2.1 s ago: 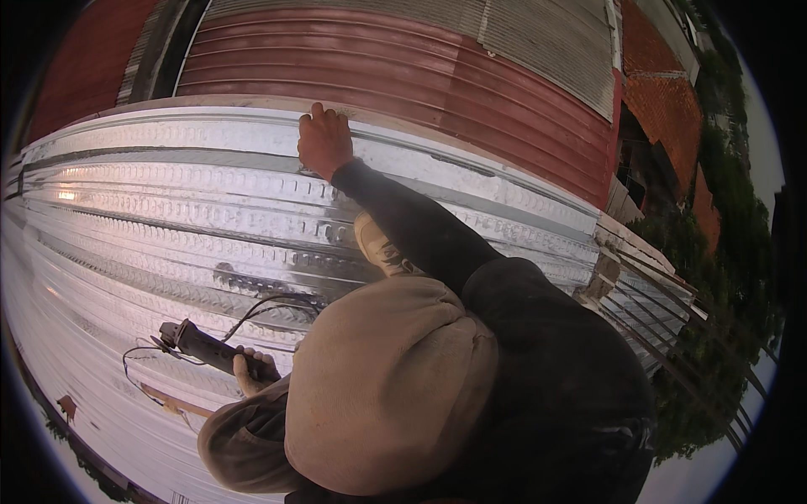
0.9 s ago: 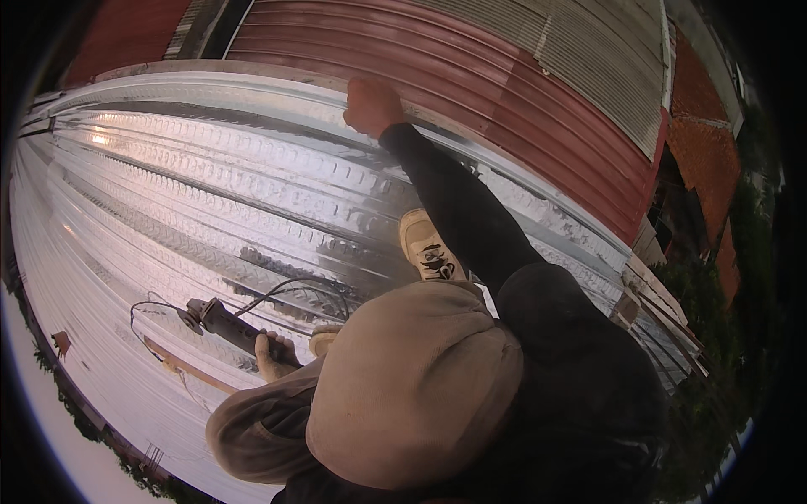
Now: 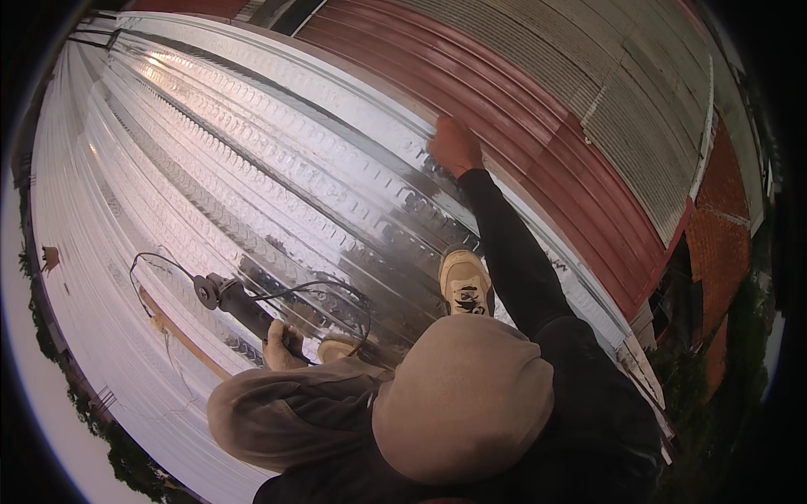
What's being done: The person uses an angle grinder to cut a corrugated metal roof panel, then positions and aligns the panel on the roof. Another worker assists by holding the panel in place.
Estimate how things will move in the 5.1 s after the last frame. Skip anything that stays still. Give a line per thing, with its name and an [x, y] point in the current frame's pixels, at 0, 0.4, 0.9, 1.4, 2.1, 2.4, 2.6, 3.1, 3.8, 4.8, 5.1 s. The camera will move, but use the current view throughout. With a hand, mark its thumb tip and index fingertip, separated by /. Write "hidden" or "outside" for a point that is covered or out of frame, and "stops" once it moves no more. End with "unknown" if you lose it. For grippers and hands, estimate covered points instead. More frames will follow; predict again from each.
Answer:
corded angle grinder: [245, 309] [258, 279] [353, 221] [389, 202] [383, 215] [382, 207] [398, 223] [520, 257] [569, 258] [549, 255] [550, 258]
left hand: [275, 322]/[279, 326] [302, 305]/[301, 305] [379, 291]/[364, 269] [286, 302]/[262, 312] [288, 296]/[262, 304] [282, 288]/[257, 297] [282, 281]/[260, 291] [274, 282]/[257, 289] [270, 292]/[256, 285] [524, 322]/[518, 281] [528, 329]/[529, 306]
right hand: [435, 141]/[440, 131] [357, 237]/[364, 218] [341, 247]/[346, 241] [388, 234]/[390, 218] [379, 240]/[386, 215] [374, 233]/[380, 212] [380, 243]/[389, 230] [508, 270]/[498, 251] [566, 259]/[551, 239] [546, 242]/[534, 244] [545, 244]/[536, 242]

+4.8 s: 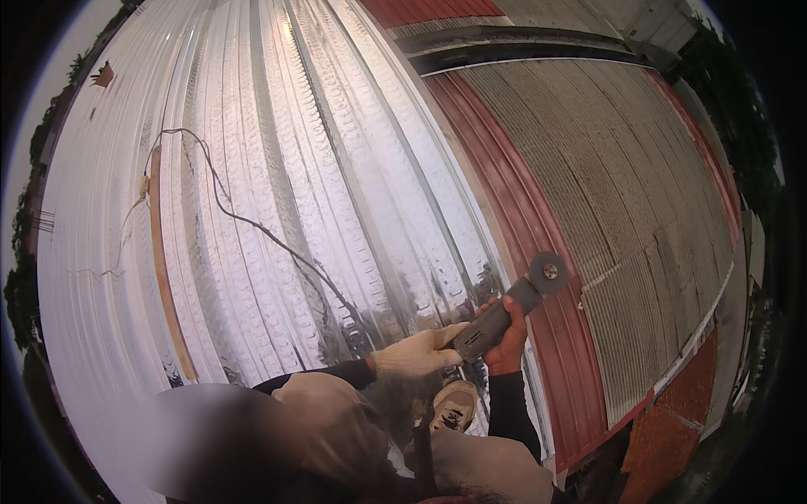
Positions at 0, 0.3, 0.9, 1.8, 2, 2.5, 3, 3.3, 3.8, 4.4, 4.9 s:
corded angle grinder: [507, 310] [507, 312] [511, 313] [532, 307] [513, 292] [512, 288] [508, 287] [506, 286] [507, 293] [509, 300] [511, 309]
left hand: [458, 357]/[469, 323] [460, 364]/[469, 351] [461, 375]/[467, 351] [374, 400]/[372, 388] [378, 413]/[378, 399] [331, 342]/[331, 330] [331, 342]/[332, 332] [333, 341]/[332, 332] [333, 342]/[332, 332] [323, 322]/[320, 307] [304, 265]/[274, 239]
right hand: [509, 298]/[496, 300] [507, 300]/[499, 300] [506, 304]/[499, 308] [522, 324]/[524, 305] [510, 316]/[516, 298] [509, 312]/[519, 291] [506, 311]/[518, 290] [506, 312]/[519, 293] [506, 317]/[520, 297] [508, 324]/[523, 305] [510, 334]/[525, 316]

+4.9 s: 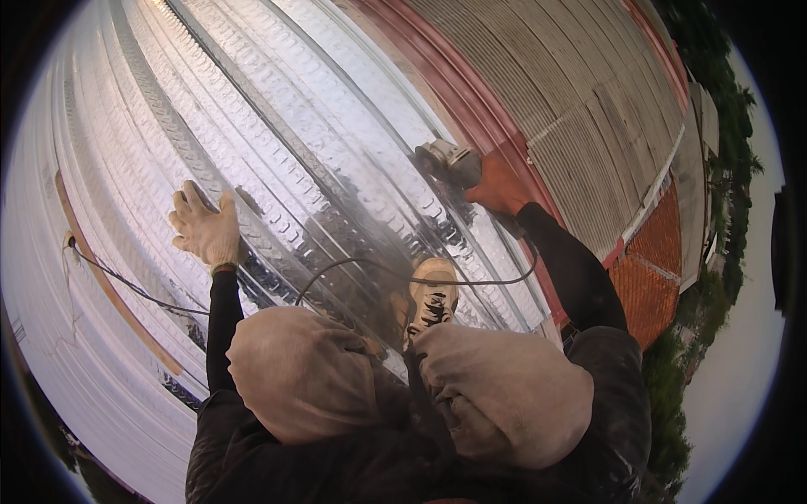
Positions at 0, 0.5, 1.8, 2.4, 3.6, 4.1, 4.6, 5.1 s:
corded angle grinder: [463, 169] [469, 180] [471, 187] [473, 192] [481, 207] [485, 208] [494, 222] [488, 213]
right hand: [470, 195]/[480, 173] [477, 206]/[486, 178] [475, 215]/[488, 193] [479, 219]/[491, 200] [487, 233]/[496, 206] [490, 234]/[500, 208] [497, 245]/[508, 219] [494, 239]/[504, 212]

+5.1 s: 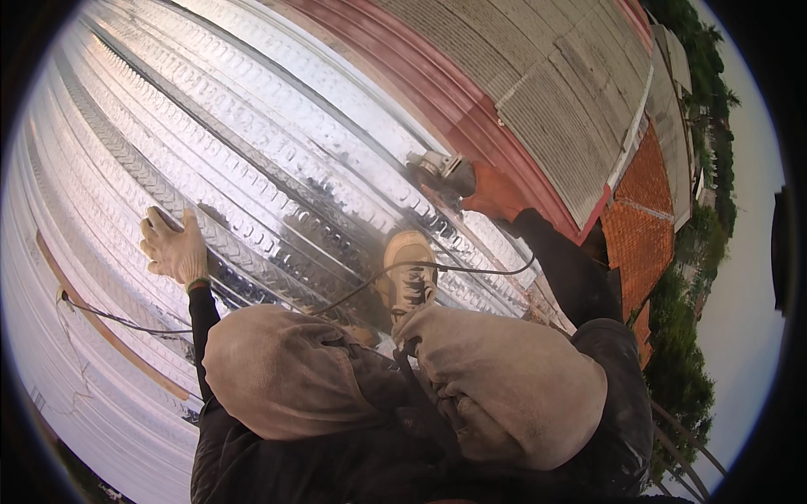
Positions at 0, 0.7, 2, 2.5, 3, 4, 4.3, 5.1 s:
corded angle grinder: [456, 176] [459, 177] [466, 187] [471, 191] [474, 197] [479, 201] [481, 203] [485, 209]
right hand: [467, 202]/[473, 173] [468, 204]/[474, 175] [475, 211]/[483, 187] [480, 215]/[487, 191] [484, 221]/[491, 198] [489, 224]/[496, 202] [491, 227]/[499, 203] [495, 233]/[502, 208]

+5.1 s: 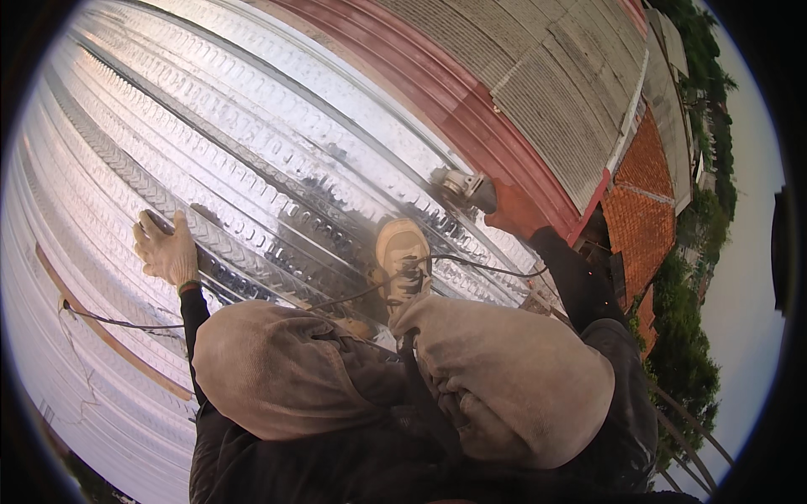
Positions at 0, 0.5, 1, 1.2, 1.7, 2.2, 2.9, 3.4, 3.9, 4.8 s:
corded angle grinder: [479, 194] [485, 199] [490, 205] [484, 201] [489, 207] [497, 215] [501, 220] [496, 215] [500, 218] [505, 224]
right hand: [490, 218]/[496, 193] [496, 222]/[503, 199] [501, 228]/[508, 206] [496, 224]/[503, 201] [502, 229]/[508, 206] [509, 236]/[516, 214] [511, 242]/[517, 220] [508, 237]/[514, 213] [514, 240]/[520, 219] [518, 244]/[524, 221]

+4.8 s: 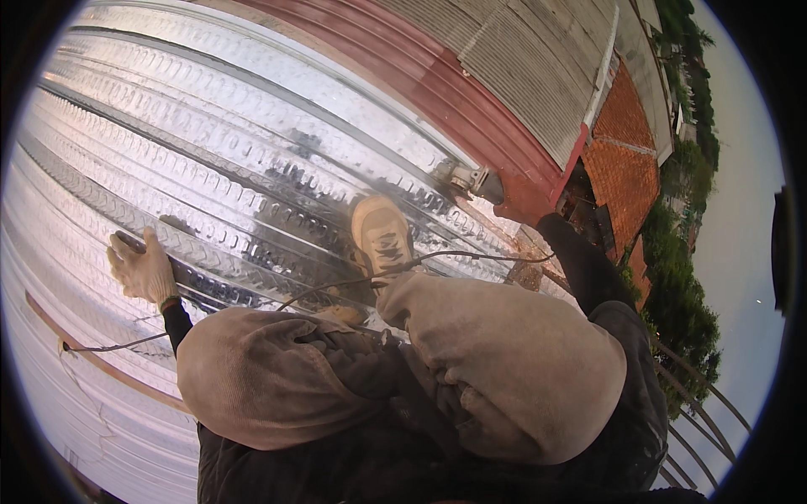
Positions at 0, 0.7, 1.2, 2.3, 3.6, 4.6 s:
corded angle grinder: [485, 186] [489, 190] [493, 192] [275, 107] [134, 285] [143, 371]
silver corrugated metal panel: [252, 144] [252, 144] [252, 144] [252, 144] [252, 144] [194, 145]
left hand: [146, 231]/[112, 237] [147, 230]/[112, 236] [147, 231]/[112, 236] [325, 196]/[276, 154] [174, 297]/[166, 294] [167, 357]/[164, 358]
right hand: [501, 206]/[504, 181] [505, 209]/[509, 187] [509, 211]/[513, 191] [253, 121]/[262, 113] [303, 61]/[321, 42] [294, 63]/[314, 45]

